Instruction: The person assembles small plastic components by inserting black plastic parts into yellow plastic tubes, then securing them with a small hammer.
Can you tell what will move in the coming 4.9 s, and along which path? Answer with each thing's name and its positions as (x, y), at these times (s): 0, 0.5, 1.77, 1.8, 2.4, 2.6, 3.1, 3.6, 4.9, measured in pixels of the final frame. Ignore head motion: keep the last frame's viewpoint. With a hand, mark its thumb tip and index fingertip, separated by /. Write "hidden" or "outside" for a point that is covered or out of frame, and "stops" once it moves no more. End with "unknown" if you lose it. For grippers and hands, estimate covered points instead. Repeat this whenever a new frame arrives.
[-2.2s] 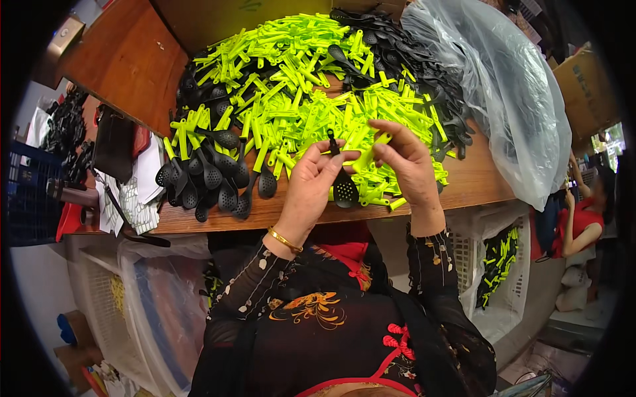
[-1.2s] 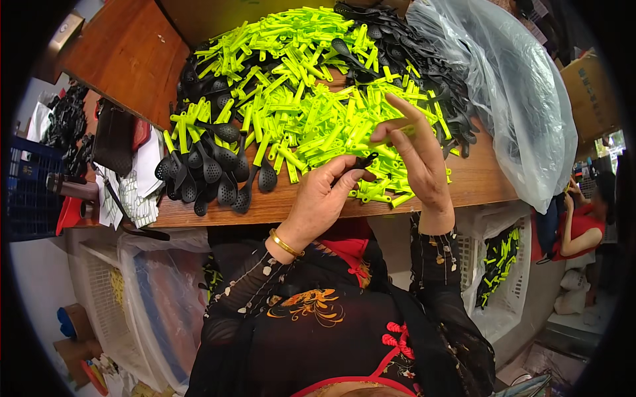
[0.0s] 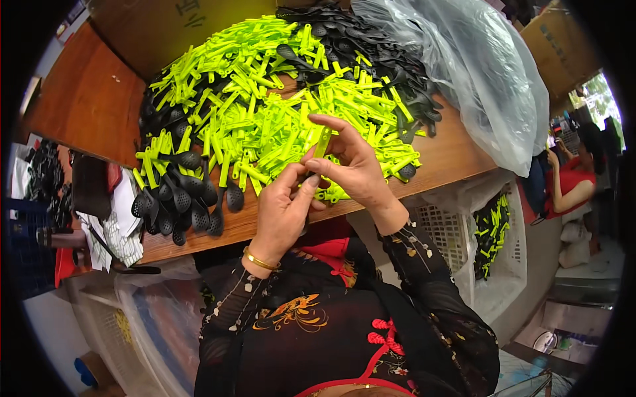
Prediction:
black slotted spoon head: (301, 189) (294, 202) (317, 209) (315, 208) (315, 205) (317, 202) (306, 200) (309, 196) (303, 191)
yellow plastic handle half: (322, 144) (283, 141) (310, 143) (306, 143) (306, 141) (309, 138) (297, 137) (299, 133) (285, 129)
yellow plastic handle half: hidden hidden (352, 125) (368, 113) hidden hidden hidden hidden hidden
yellow plastic handle half: hidden hidden hidden hidden hidden hidden (322, 59) (333, 69) (308, 93)
left hand: (317, 177)/(322, 168) (292, 165)/(299, 158) (316, 173)/(323, 161) (314, 172)/(320, 161) (313, 170)/(319, 158) (316, 168)/(322, 156) (303, 165)/(309, 153) (306, 161)/(313, 150) (295, 156)/(301, 144)
right hand: (311, 164)/(312, 117) (386, 129)/(380, 121) (353, 132)/(352, 98) (365, 123)/(365, 91) (376, 128)/(370, 116) (366, 94)/(361, 88) (317, 57)/(321, 53) (335, 63)/(328, 52) (308, 97)/(299, 87)

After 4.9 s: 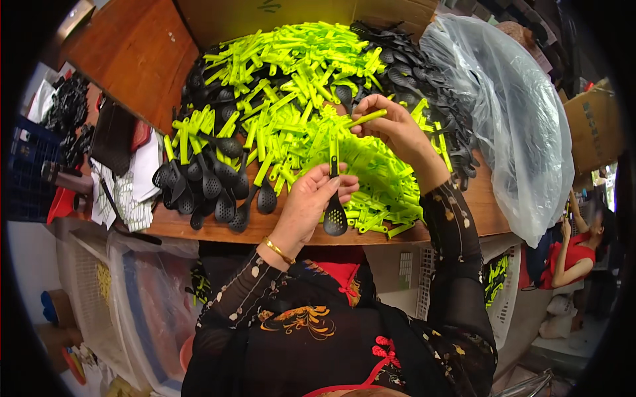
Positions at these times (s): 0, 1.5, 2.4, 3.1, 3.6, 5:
black slotted spoon head: (335, 212) (337, 219) (330, 186) (327, 184) (320, 183) hidden
yellow plastic handle half: (334, 147) (347, 165) (348, 157) (333, 163) (332, 158) hidden
yellow plastic handle half: (366, 119) (350, 168) (350, 155) (334, 162) (334, 157) hidden
left hand: (337, 176)/(344, 166) (345, 182)/(352, 176) (338, 176)/(344, 166) (331, 181)/(330, 189) (332, 174)/(329, 175) (268, 145)/(265, 127)
right hand: (366, 123)/(359, 110) (352, 171)/(326, 151) (345, 162)/(336, 151) (332, 164)/(329, 164) (338, 150)/(329, 150) (394, 118)/(379, 110)

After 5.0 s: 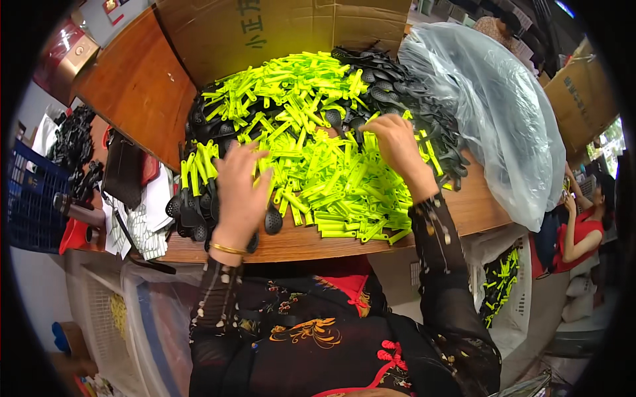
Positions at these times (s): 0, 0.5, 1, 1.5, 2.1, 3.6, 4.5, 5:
black slotted spoon head: hidden (353, 133) (322, 189) (329, 202) (327, 206) (342, 190) (314, 212) (316, 210)
yellow plastic handle half: hidden hidden hidden (400, 123) (377, 138) (354, 161) (302, 155) (299, 153)
left hand: (268, 172)/(264, 156) (338, 180)/(333, 159) (318, 166)/(328, 162) (332, 174)/(336, 168) (329, 177)/(330, 167) (344, 194)/(344, 179) (309, 177)/(315, 171) (311, 178)/(314, 168)
right hand: (380, 133)/(365, 128) (373, 138)/(367, 133) (398, 120)/(392, 109) (399, 124)/(402, 118) (379, 141)/(373, 126) (359, 158)/(346, 145) (335, 122)/(334, 119) (340, 126)/(335, 124)

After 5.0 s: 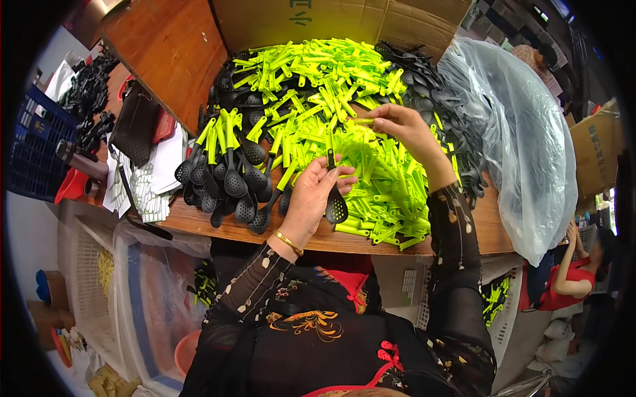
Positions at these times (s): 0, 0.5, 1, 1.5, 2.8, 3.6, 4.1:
black slotted spoon head: (335, 201) (342, 205) (341, 212) (340, 195) (202, 276) hidden hidden
yellow plastic handle half: (329, 140) (349, 141) (353, 152) (357, 166) (205, 292) hidden hidden
yellow plastic handle half: (364, 121) (361, 149) (356, 150) (359, 163) (205, 291) hidden hidden
yellow plastic handle half: hidden hidden hidden hidden (337, 108) (330, 190) (338, 191)
left hand: (336, 168)/(340, 158) (349, 172)/(353, 161) (350, 168)/(359, 168) (351, 183)/(355, 180) (208, 298)/(204, 296) (305, 206)/(310, 196) (334, 200)/(342, 205)
right hand: (375, 121)/(369, 118) (361, 141)/(358, 129) (354, 146)/(357, 114) (360, 159)/(348, 151) (335, 113)/(341, 104) (350, 180)/(345, 177) (384, 149)/(379, 136)

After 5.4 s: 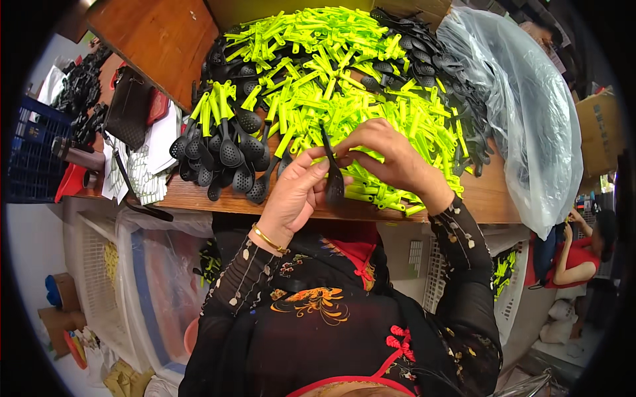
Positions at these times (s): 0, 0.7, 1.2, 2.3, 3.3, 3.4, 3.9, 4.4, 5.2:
black slotted spoon head: (334, 177) (335, 174) (345, 170) (338, 184) (311, 207) (312, 209) (322, 212) (326, 217) (334, 207)
yellow plastic handle half: hidden (361, 149) hidden (363, 166) (300, 147) (306, 147) (320, 157) (332, 151) (350, 155)
left hand: (322, 159)/(332, 150) (344, 174)/(344, 171) (345, 177)/(344, 169) (340, 191)/(347, 180) (307, 172)/(314, 163) (313, 175)/(319, 163) (330, 176)/(336, 168) (334, 183)/(339, 177) (342, 190)/(347, 172)
right hand: (355, 161)/(343, 153) (371, 145)/(361, 127) (373, 155)/(363, 151) (352, 181)/(351, 169) (344, 145)/(324, 140) (341, 161)/(322, 153) (349, 168)/(333, 168) (372, 133)/(371, 128) (347, 134)/(349, 146)

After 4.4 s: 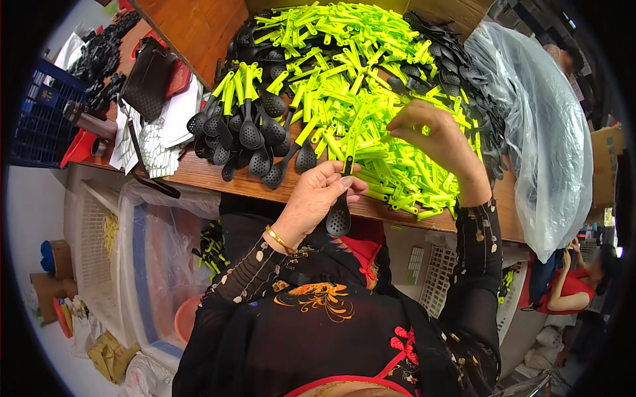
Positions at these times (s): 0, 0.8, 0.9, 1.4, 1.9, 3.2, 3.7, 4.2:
black slotted spoon head: (339, 210) (348, 201) (349, 204) (351, 210) (358, 220) (365, 196) (363, 188) (358, 187)
yellow plastic handle half: (352, 145) (371, 150) (370, 157) (377, 152) (375, 172) (394, 167) (397, 169) (387, 168)
yellow plastic handle half: hidden hidden hidden hidden (377, 170) (399, 164) (399, 167) (389, 165)
left hand: (351, 177)/(356, 172) (360, 184)/(366, 167) (361, 185)/(368, 169) (367, 180)/(371, 174) (374, 182)/(378, 170) (384, 185)/(389, 177) (384, 183)/(388, 173) (372, 180)/(376, 175)
right hand: (395, 132)/(394, 126) (371, 129)/(371, 142) (369, 134)/(367, 151) (387, 127)/(372, 139) (366, 119)/(375, 120) (394, 171)/(395, 147) (399, 173)/(392, 157) (399, 162)/(389, 156)

